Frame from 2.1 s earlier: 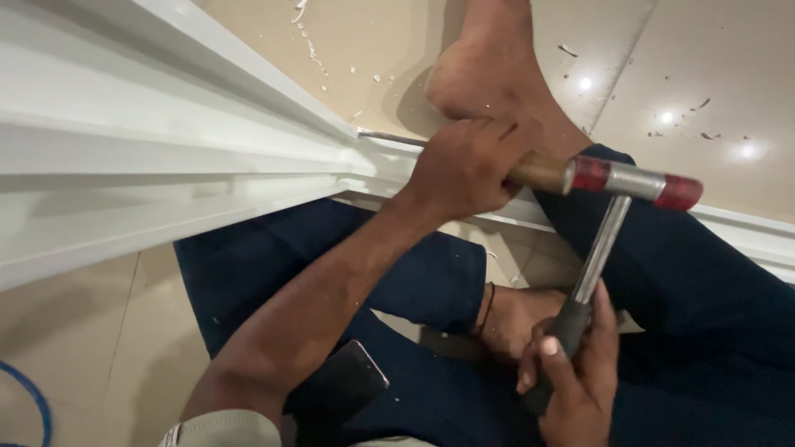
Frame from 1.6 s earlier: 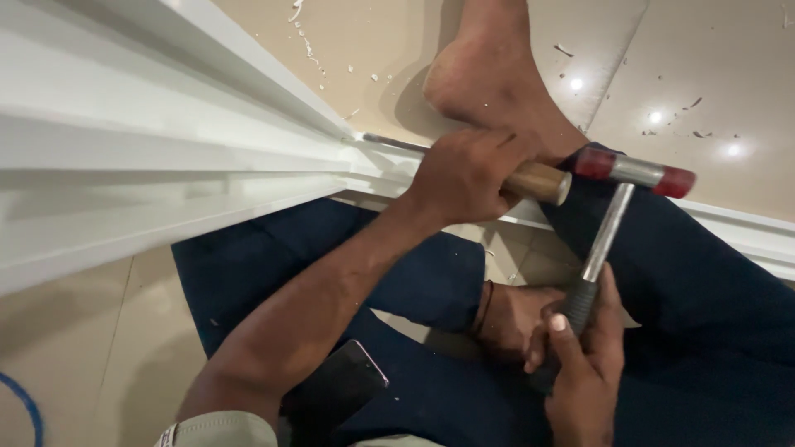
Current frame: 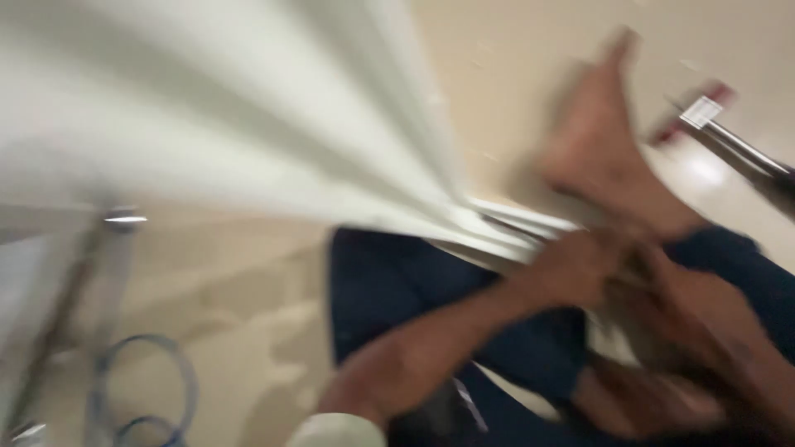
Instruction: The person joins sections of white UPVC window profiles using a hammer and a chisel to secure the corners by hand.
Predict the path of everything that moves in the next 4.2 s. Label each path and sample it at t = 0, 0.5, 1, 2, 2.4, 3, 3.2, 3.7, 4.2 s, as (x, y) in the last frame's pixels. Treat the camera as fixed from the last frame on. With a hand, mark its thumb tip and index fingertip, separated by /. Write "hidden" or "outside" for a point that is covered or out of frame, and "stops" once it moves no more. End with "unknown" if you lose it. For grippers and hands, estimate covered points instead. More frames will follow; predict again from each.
wood-handled chisel blade with blue collar: (578, 252) (508, 247) (483, 229) (500, 226) (502, 211) (487, 212) (475, 222) (482, 229) (506, 238)
white UPVC window frame: (360, 143) (375, 43) outside outside outside outside outside outside outside
left hand: (629, 292)/(646, 233) (394, 213)/(206, 137) (417, 120)/outside (398, 106)/outside (375, 95)/outside (403, 96)/outside (413, 100)/outside (414, 98)/outside (439, 132)/outside
right hand: (590, 255)/(605, 212) (472, 119)/(518, 34) (469, 125)/(531, 27) (453, 90)/(488, 58) outside/(472, 34) (452, 123)/(463, 56) (439, 130)/outside (457, 125)/(461, 36) (469, 134)/(480, 78)

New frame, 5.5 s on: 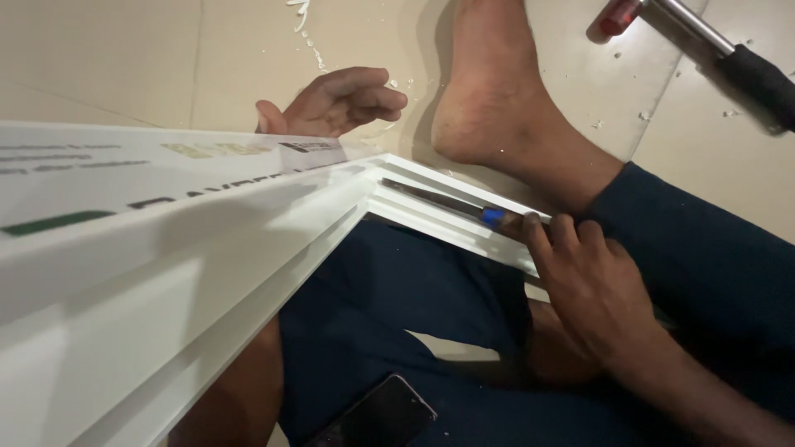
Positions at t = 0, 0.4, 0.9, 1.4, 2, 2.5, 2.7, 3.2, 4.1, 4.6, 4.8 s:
wood-handled chisel blade with blue collar: (492, 217) (502, 216) (512, 218) (494, 231) (496, 233) (485, 236) (482, 234) (470, 220) (485, 217) (473, 210) (473, 214)
white UPVC window frame: (255, 217) (257, 214) (263, 197) (278, 199) (284, 181) (300, 176) (303, 175) stops
left hand: (250, 107)/(372, 85) (251, 98)/(378, 80) (258, 83)/(381, 70) (258, 83)/(384, 70) (261, 74)/(392, 71) (276, 65)/(404, 86) (279, 65)/(405, 86) (279, 64)/(399, 78) (299, 41)/(405, 64) (305, 46)/(406, 68) (298, 54)/(400, 65)
right hand: (553, 276)/(537, 220) (567, 263)/(559, 221) (544, 257)/(541, 220) (532, 264)/(521, 240) (531, 278)/(526, 243) (511, 283)/(504, 244) (505, 281)/(498, 239) (492, 264)/(484, 222) (511, 255)/(501, 210) (490, 243)/(485, 200) (496, 251)/(484, 204)

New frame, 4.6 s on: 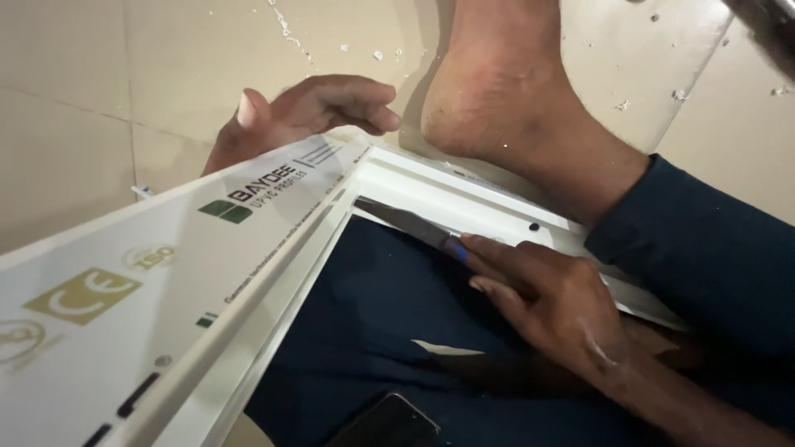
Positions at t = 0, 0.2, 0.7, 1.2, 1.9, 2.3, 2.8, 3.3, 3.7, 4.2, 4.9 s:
wood-handled chisel blade with blue collar: (456, 248) (456, 251) (475, 259) (449, 253) (422, 269) (425, 274) (428, 274) (445, 281) (434, 257) (444, 265) (465, 269)
white UPVC window frame: (255, 248) (252, 252) (253, 253) (244, 241) (204, 219) (205, 217) (174, 235) (173, 240) (221, 245) (223, 217) (190, 225)
left hand: (232, 95)/(374, 98) (222, 106)/(366, 93) (239, 101)/(372, 95) (268, 85)/(383, 91) (263, 87)/(371, 99) (247, 82)/(363, 95) (248, 88)/(365, 95) (204, 101)/(339, 95) (248, 119)/(359, 103) (269, 93)/(372, 78) (197, 92)/(326, 69)
right hand: (476, 287)/(469, 237) (482, 294)/(468, 240) (509, 308)/(500, 256) (473, 291)/(462, 252) (440, 314)/(439, 282) (455, 330)/(441, 284) (443, 313)/(442, 283) (464, 331)/(460, 286) (468, 311)/(456, 274) (451, 296)/(472, 253) (492, 308)/(499, 255)

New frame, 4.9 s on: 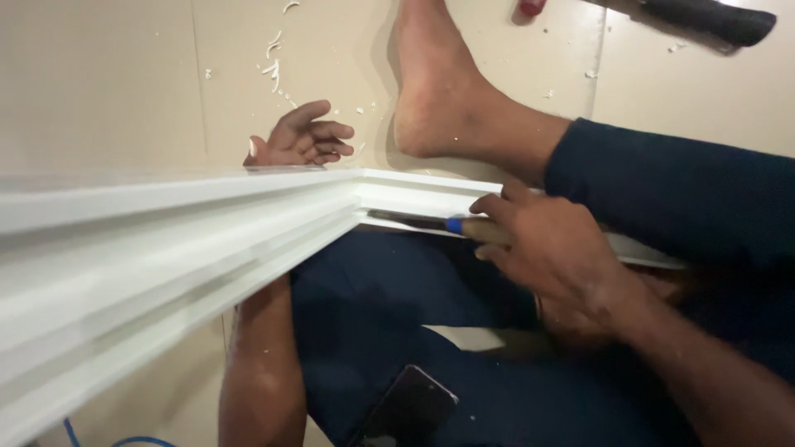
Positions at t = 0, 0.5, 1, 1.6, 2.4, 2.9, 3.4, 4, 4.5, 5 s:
wood-handled chisel blade with blue collar: (455, 225) (454, 205) (447, 225) (448, 239) (447, 242) (440, 235) (440, 224) (452, 228) (443, 217) (443, 221)
white UPVC window frame: (255, 223) (273, 196) (262, 217) (257, 230) (259, 234) (269, 232) (282, 217) (263, 225) (269, 217) (270, 225)
left hand: (245, 136)/(325, 106) (240, 108)/(339, 96) (239, 120)/(339, 98) (244, 135)/(337, 113) (239, 139)/(338, 114) (242, 151)/(340, 127) (299, 150)/(338, 132) (229, 122)/(322, 111) (311, 128)/(338, 110) (281, 117)/(341, 116)
right hand: (480, 250)/(482, 210) (476, 229)/(472, 202) (481, 258)/(459, 227) (477, 269)/(463, 243) (475, 276)/(459, 246) (474, 262)/(451, 239) (472, 249)/(450, 228) (481, 253)/(465, 229) (461, 232)/(464, 220) (467, 244)/(456, 215)

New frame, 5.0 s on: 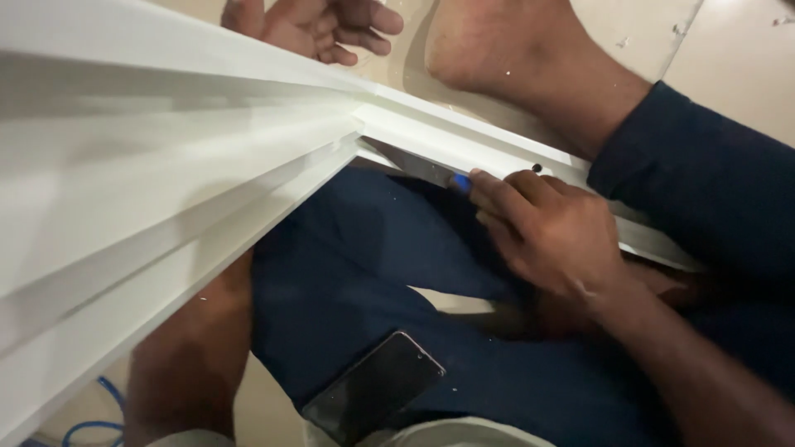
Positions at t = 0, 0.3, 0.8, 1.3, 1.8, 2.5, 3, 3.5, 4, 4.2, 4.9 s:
wood-handled chisel blade with blue collar: (461, 183) (466, 182) (462, 174) (455, 183) (436, 178) (454, 178) (442, 170) (474, 182) (500, 172) (509, 143) (500, 120)
white UPVC window frame: (248, 137) (250, 121) (256, 124) (248, 111) (254, 111) (248, 55) (241, 75) (244, 71) (260, 111) (271, 120) (301, 21)
left hand: outside/(375, 8) outside outside outside outside (307, 3)/outside (303, 13)/outside (294, 12)/outside outside outside outside
right hand: (482, 216)/(478, 179) (483, 219)/(484, 177) (476, 209)/(475, 175) (479, 228)/(467, 190) (472, 236)/(438, 189) (475, 226)/(468, 182) (475, 212)/(451, 177) (498, 230)/(492, 190) (517, 216)/(522, 176) (534, 184)/(529, 153) (538, 160)/(520, 117)

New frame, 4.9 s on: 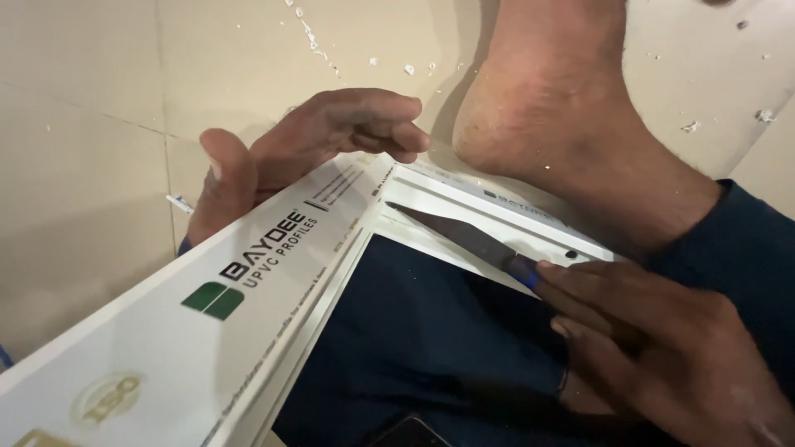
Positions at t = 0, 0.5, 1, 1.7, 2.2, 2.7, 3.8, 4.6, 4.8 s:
wood-handled chisel blade with blue collar: (525, 273) (518, 280) (516, 279) (512, 279) (504, 280) (540, 298) (515, 284) (511, 283) (510, 273)
white UPVC window frame: (286, 267) (275, 278) (278, 276) (296, 263) (319, 270) (304, 302) (319, 288) (318, 312) (310, 311)
left hand: (191, 144)/(408, 123) (185, 152)/(396, 126) (193, 164)/(404, 130) (234, 141)/(423, 132) (278, 131)/(443, 132) (231, 129)/(434, 118) (308, 127)/(448, 126) (308, 154)/(449, 126) (312, 146)/(454, 119)
right hand: (569, 339)/(551, 277) (560, 351)/(543, 281) (553, 351)/(535, 285) (543, 347)/(528, 290) (529, 342)/(520, 289) (570, 361)/(557, 302) (534, 343)/(527, 292) (534, 330)/(528, 286) (531, 320)/(526, 278)

